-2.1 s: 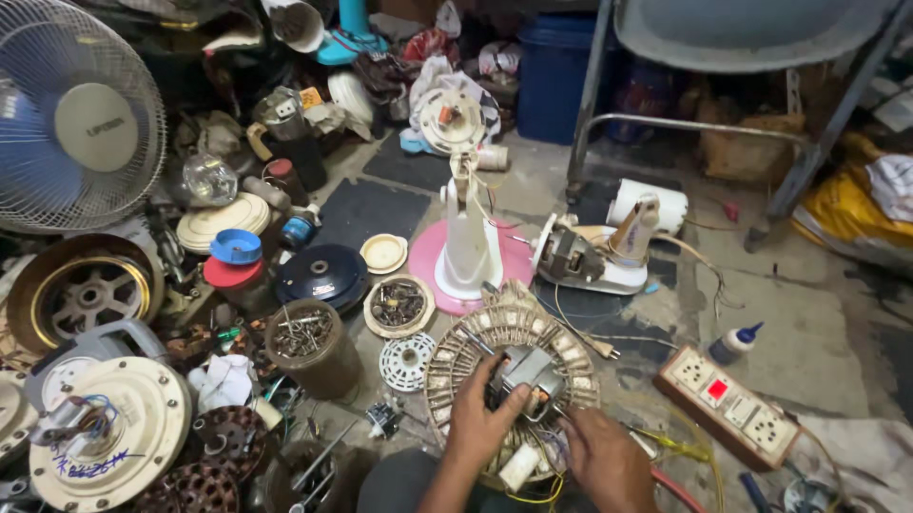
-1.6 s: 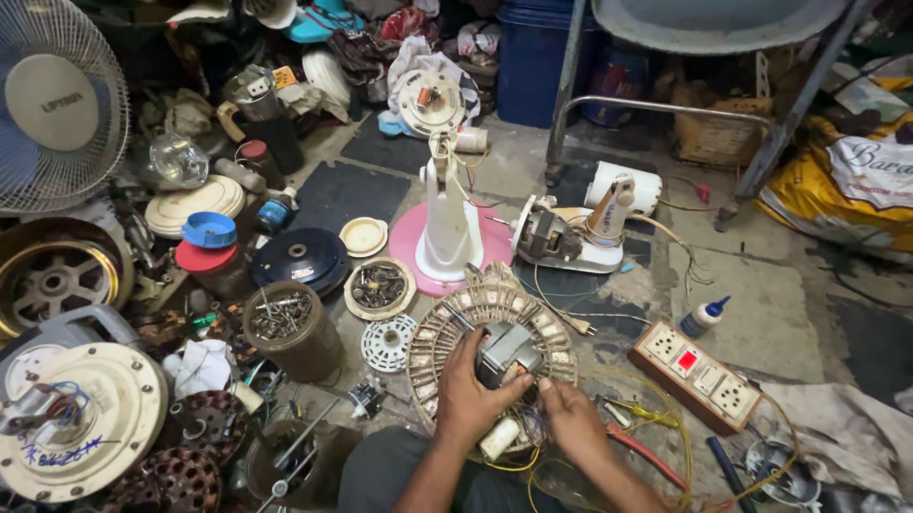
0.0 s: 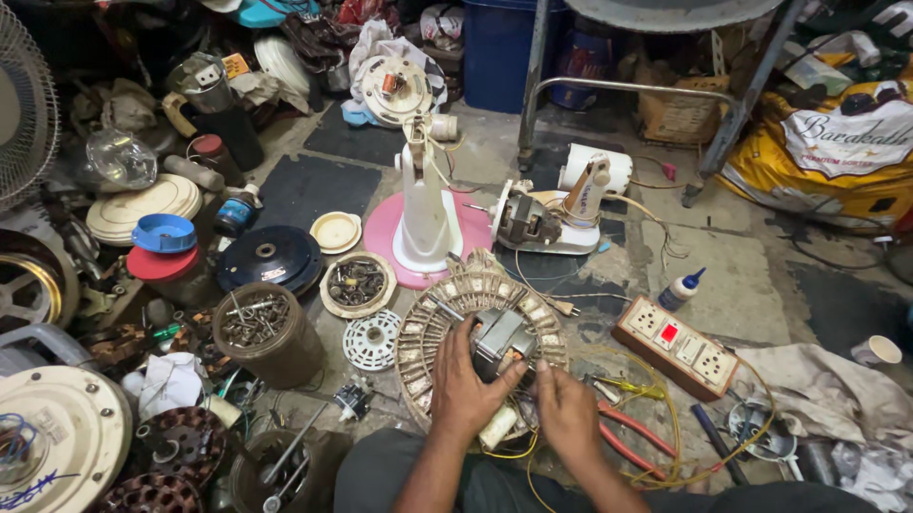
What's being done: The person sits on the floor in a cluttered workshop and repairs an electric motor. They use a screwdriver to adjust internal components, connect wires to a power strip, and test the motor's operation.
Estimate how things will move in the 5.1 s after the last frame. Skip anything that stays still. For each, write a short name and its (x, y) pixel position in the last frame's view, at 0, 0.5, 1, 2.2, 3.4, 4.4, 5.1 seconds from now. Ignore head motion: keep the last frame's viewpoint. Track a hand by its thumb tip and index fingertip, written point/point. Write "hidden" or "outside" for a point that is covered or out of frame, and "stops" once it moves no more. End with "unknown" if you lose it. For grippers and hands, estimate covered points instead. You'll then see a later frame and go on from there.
small metal electric fan motor: (501, 342) (500, 344) (504, 340) (358, 340) (387, 331) (397, 346) (410, 366)
large beige ribbed wire spool: (482, 349) (482, 349) (482, 349) (623, 304) (619, 289) stops
white fan stand with pink base: (427, 219) (427, 219) (427, 219) (427, 219) (411, 218) (469, 343) (472, 341)
left hand: (524, 366)/(467, 315) (524, 369)/(467, 315) (529, 378)/(468, 311) (347, 354)/(347, 327) (384, 346)/(369, 329) (379, 359)/(385, 331) (360, 374)/(397, 343)
right hand: (541, 365)/(541, 386) (533, 378)/(541, 371) (564, 358)/(565, 361) (701, 307)/(709, 314) (403, 235)/(430, 203) (495, 389)/(520, 337) outside

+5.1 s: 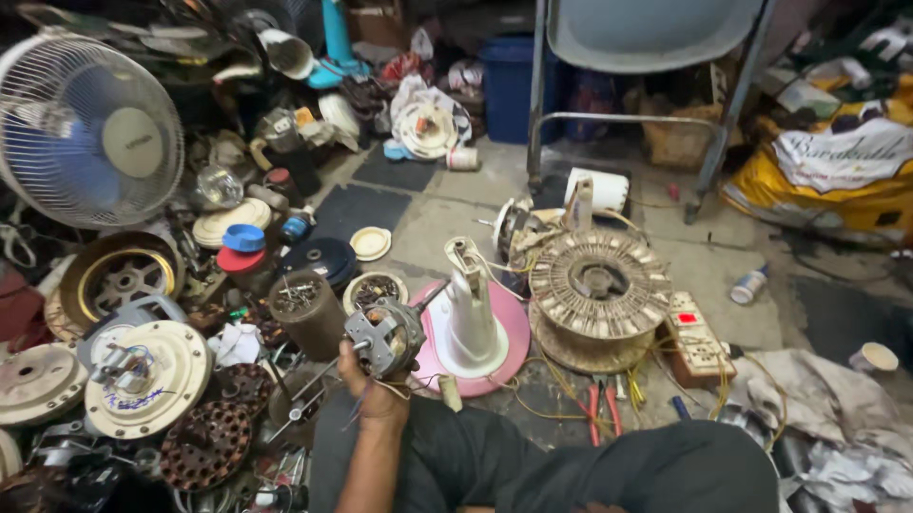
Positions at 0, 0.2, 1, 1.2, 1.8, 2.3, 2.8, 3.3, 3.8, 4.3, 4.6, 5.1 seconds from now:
small metal electric fan motor: (385, 336) (386, 342) (354, 342) (351, 345) (363, 339) (360, 338) (364, 342) (364, 342) (369, 343) (350, 346) (339, 345) (470, 388)
left hand: (341, 342)/(375, 318) (339, 347)/(377, 325) (308, 365)/(344, 329) (312, 361)/(351, 328) (318, 356)/(359, 329) (319, 355)/(360, 328) (326, 360)/(363, 336) (329, 362)/(364, 335) (332, 361)/(368, 335) (309, 368)/(343, 331) (298, 368)/(341, 324) (425, 379)/(466, 367)
right hand: outside/(597, 486) outside/(575, 489) (502, 298)/(496, 307) (501, 297)/(486, 318) (505, 313)/(483, 323) (509, 324)/(497, 324) (480, 286)/(476, 248) (449, 269)/(448, 246) (429, 255)/(429, 243) (421, 253)/(438, 241) (426, 245)/(438, 235) (595, 339)/(579, 331)

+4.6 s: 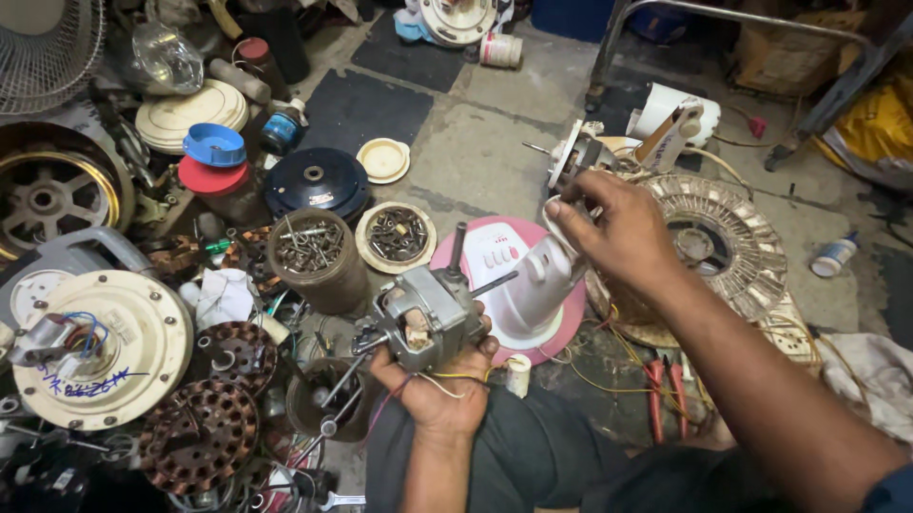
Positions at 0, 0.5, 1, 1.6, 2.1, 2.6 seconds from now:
small metal electric fan motor: (428, 316) (577, 391) (559, 374) (594, 397) (663, 388) (767, 149)
left hand: (378, 337)/(431, 291) (524, 371)/(568, 362) (510, 359)/(553, 350) (562, 387)/(594, 368) (711, 427)/(641, 336) (582, 248)/(556, 169)
right hand: (559, 212)/(572, 200) (765, 368)/(733, 350) (690, 378)/(690, 399) (644, 428)/(651, 368) (653, 475)/(699, 339) (791, 202)/(772, 133)

